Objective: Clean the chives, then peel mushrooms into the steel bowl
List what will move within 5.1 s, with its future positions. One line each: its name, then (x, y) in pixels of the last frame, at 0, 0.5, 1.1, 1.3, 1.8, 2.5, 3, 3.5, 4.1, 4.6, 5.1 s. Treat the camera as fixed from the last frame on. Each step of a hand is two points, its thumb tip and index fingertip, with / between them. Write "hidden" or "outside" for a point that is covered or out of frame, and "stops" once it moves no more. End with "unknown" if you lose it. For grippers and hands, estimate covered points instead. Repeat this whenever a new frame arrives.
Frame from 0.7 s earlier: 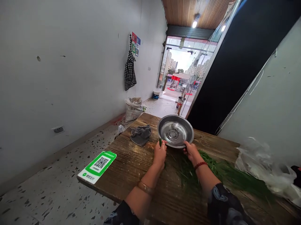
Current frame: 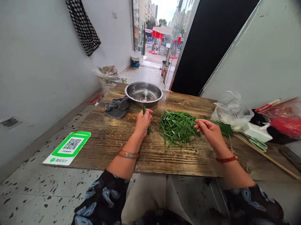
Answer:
small bunch of chives: (146, 119) (152, 121) (153, 121) (159, 122) (169, 122) (169, 123) (169, 122) (169, 123) (164, 122) (167, 123) (170, 122)
left hand: (149, 110)/(151, 113) (158, 112)/(158, 117) (160, 113)/(160, 117) (169, 113)/(166, 117) (181, 121)/(175, 124) (181, 122)/(176, 126) (180, 122)/(176, 125) (180, 122)/(176, 126) (174, 116)/(172, 121) (177, 118)/(176, 122) (179, 122)/(175, 125)
right hand: (198, 122)/(195, 121) (179, 126)/(176, 127) (175, 122)/(174, 124) (183, 117)/(181, 117) (182, 116)/(181, 117) (177, 119)/(175, 118) (179, 117)/(178, 119) (179, 117)/(177, 117) (179, 117)/(178, 119) (173, 123)/(172, 124) (176, 121)/(175, 116)

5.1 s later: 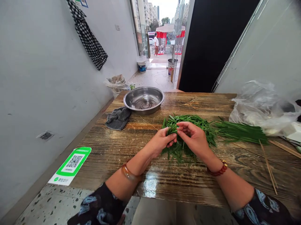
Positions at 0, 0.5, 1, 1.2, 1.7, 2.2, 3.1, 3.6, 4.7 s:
small bunch of chives: (170, 134) (172, 137) (173, 138) (175, 137) (161, 125) (161, 126) (166, 130) (165, 130) (153, 121)
left hand: (181, 134)/(177, 136) (182, 135)/(178, 142) (180, 140)/(181, 139) (180, 136)/(175, 143) (166, 120)/(164, 126) (166, 121)/(166, 127) (173, 126)/(173, 129) (173, 128)/(173, 130) (161, 118)/(160, 119)
right hand: (178, 132)/(177, 126) (180, 135)/(171, 124) (178, 131)/(176, 131) (181, 129)/(178, 129) (180, 142)/(176, 143) (182, 131)/(181, 132) (172, 138)/(172, 140) (181, 131)/(180, 131) (186, 129)/(187, 130)

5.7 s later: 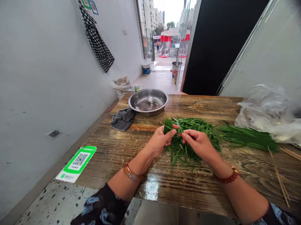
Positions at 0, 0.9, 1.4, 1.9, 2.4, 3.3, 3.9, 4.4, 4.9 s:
small bunch of chives: (167, 132) (167, 132) (161, 127) (163, 130) (160, 126) (162, 127) (165, 131) (174, 135) (161, 130)
left hand: (178, 130)/(178, 129) (177, 131)/(176, 134) (170, 123)/(168, 124) (172, 122)/(172, 128) (166, 120)/(167, 124) (170, 122)/(168, 126) (175, 126)/(174, 131) (184, 136)/(182, 141) (172, 125)/(168, 127)
right hand: (182, 134)/(183, 142) (178, 141)/(178, 151) (211, 117)/(207, 113) (189, 129)/(188, 128) (193, 130)/(189, 131) (200, 126)/(197, 127) (192, 126)/(191, 128) (184, 133)/(181, 132) (182, 141)/(177, 141)

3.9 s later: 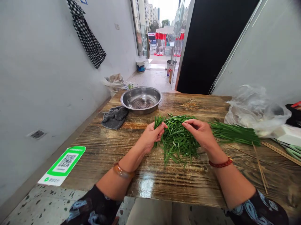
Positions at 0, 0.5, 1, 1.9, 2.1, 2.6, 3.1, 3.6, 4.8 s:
small bunch of chives: (158, 129) (166, 133) (154, 128) (158, 129) (156, 129) (161, 131) (159, 129) (155, 128) (166, 133)
left hand: (167, 124)/(167, 129) (176, 134)/(174, 138) (164, 122)/(160, 125) (168, 125)/(166, 129) (167, 125)/(162, 128) (172, 129)/(170, 129) (169, 126)/(168, 129) (164, 123)/(162, 124) (175, 135)/(173, 137)
right hand: (184, 124)/(183, 125) (176, 130)/(174, 130) (174, 138)/(170, 139) (181, 129)/(178, 128) (179, 132)/(178, 132) (176, 131)/(177, 126) (178, 128)/(177, 120) (178, 132)/(175, 132) (178, 130)/(175, 131)

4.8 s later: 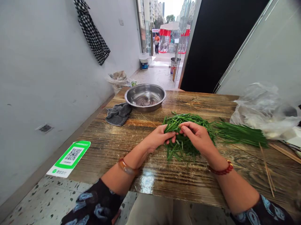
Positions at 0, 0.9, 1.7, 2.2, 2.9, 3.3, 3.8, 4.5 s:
small bunch of chives: (170, 131) (166, 130) (163, 128) (160, 126) (168, 130) (164, 129) (158, 125) (159, 127)
left hand: (179, 134)/(177, 135) (176, 128)/(173, 131) (174, 126)/(171, 127) (169, 123)/(169, 123) (181, 135)/(179, 132) (175, 128)/(172, 130) (168, 121)/(164, 123) (170, 121)/(169, 125)
right hand: (183, 128)/(179, 129) (182, 130)/(177, 128) (187, 127)/(180, 118) (184, 132)/(183, 133) (177, 135)/(177, 135) (190, 123)/(188, 124) (186, 130)/(185, 131) (187, 125)/(185, 128)

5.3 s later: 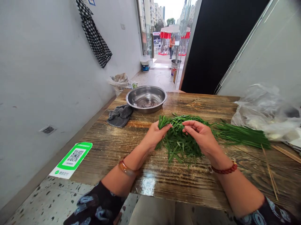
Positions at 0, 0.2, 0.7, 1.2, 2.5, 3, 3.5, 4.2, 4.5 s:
small bunch of chives: (162, 128) (159, 125) (168, 130) (158, 126) (161, 130) (156, 126) (146, 123) (161, 130) (168, 132)
left hand: (173, 125)/(172, 128) (170, 121)/(171, 122) (178, 130)/(174, 134) (167, 119)/(166, 122) (170, 124)/(172, 126) (164, 120)/(163, 122) (152, 112)/(151, 113) (173, 125)/(171, 129) (181, 136)/(177, 137)
right hand: (184, 127)/(182, 125) (180, 134)/(176, 132) (184, 128)/(184, 127) (184, 131)/(184, 129) (179, 138)/(174, 139) (183, 127)/(181, 128) (189, 125)/(187, 125) (184, 131)/(182, 132) (178, 135)/(176, 135)

